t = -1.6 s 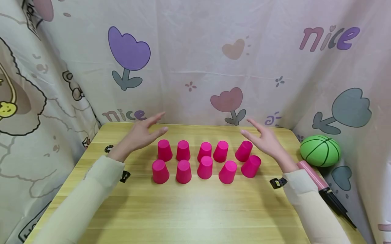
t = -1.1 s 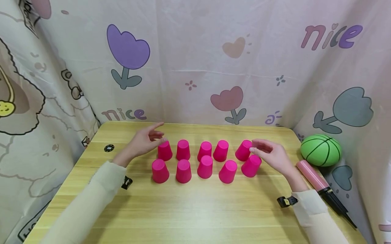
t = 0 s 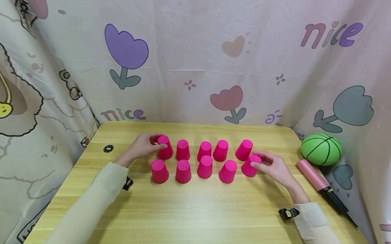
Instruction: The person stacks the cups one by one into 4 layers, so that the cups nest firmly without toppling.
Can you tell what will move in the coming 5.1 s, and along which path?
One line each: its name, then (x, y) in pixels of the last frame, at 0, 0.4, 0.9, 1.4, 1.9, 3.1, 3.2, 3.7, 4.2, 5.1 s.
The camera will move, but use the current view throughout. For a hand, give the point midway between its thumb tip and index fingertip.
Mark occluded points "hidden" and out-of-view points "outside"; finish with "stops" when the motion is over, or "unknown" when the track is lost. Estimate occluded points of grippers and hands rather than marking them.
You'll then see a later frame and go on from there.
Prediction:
pink plastic cup: (165, 148) (170, 132) (182, 123) (187, 124) (187, 126) (185, 128) stops
pink plastic cup: (251, 166) (251, 166) (251, 166) (250, 165) (251, 166) (239, 135) (235, 132) (212, 123) (206, 120) (201, 127)
left hand: (161, 142) (167, 128) (179, 118) (184, 120) (185, 122) (181, 123) (180, 121) (176, 117) (165, 130) (154, 161)
right hand: (250, 159) (251, 159) (251, 159) (251, 159) (251, 161) (238, 130) (233, 126) (208, 117) (201, 115) (195, 123)

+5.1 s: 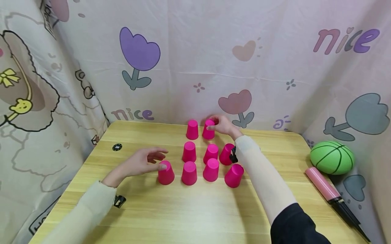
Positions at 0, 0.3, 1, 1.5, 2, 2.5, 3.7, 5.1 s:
pink plastic cup: (166, 173) (166, 173) (165, 172) (166, 172) (164, 163) (168, 141) (178, 128) (180, 130)
left hand: (162, 161) (163, 165) (162, 168) (161, 171) (160, 160) (164, 137) (173, 124) (175, 125)
right hand: (203, 125) (204, 126) (203, 126) (202, 126) (207, 121) (218, 129) (232, 166) (234, 173)

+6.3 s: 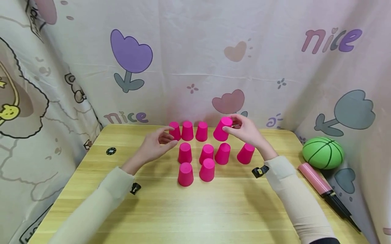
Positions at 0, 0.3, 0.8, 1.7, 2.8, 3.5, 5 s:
pink plastic cup: (223, 129) (221, 126) (218, 128) (215, 133) stops
pink plastic cup: (186, 174) (186, 174) (186, 174) (186, 174) (186, 176) (178, 147) (180, 117)
left hand: (171, 138) (177, 151) (181, 164) (182, 172) (184, 174) (176, 143) (176, 112)
right hand: (221, 124) (219, 121) (216, 124) (213, 129) (216, 123) (238, 134) (246, 151)

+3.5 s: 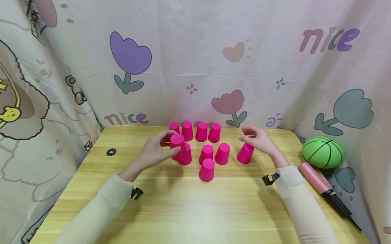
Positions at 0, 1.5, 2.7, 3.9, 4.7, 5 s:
pink plastic cup: (178, 147) (179, 118) stops
pink plastic cup: (246, 153) (246, 155) (244, 148) (221, 123) (211, 121) (210, 120)
left hand: (175, 143) (175, 113) (174, 112) (177, 141) (181, 149) (182, 151)
right hand: (238, 134) (246, 150) (244, 144) (219, 118) (209, 115) (208, 114)

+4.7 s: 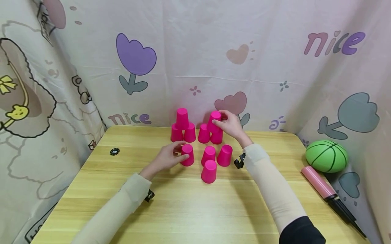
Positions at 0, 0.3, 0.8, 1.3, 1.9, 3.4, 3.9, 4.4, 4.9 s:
pink plastic cup: (187, 155) (188, 155) (188, 155) (189, 154) (193, 140) (200, 115) (198, 118) stops
pink plastic cup: (225, 156) (225, 156) (225, 156) (225, 156) (225, 156) (225, 155) (225, 155) (226, 156) (229, 148)
left hand: (183, 150) (184, 151) (185, 152) (185, 151) (189, 138) (195, 111) (194, 113) (194, 114) (193, 110)
right hand: (212, 116) (211, 116) (211, 115) (213, 114) (221, 124) (224, 151) (223, 151) (223, 151) (226, 143)

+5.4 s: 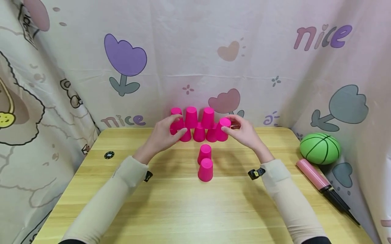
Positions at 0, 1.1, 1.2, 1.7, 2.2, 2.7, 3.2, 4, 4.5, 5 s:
pink plastic cup: (223, 129) (211, 108) (210, 107) (207, 102) (202, 101) stops
pink plastic cup: (206, 169) (206, 169) (206, 169) (206, 169) (206, 170) (205, 170) (199, 166) (179, 131) (179, 110) (183, 102)
left hand: (180, 124) (193, 156) (195, 159) (202, 166) (205, 170) (205, 171) (199, 166) (177, 129) (176, 106) (180, 98)
right hand: (220, 124) (209, 100) (208, 99) (203, 93) (197, 94) (195, 93) (196, 92) (209, 104) (210, 131) (203, 145)

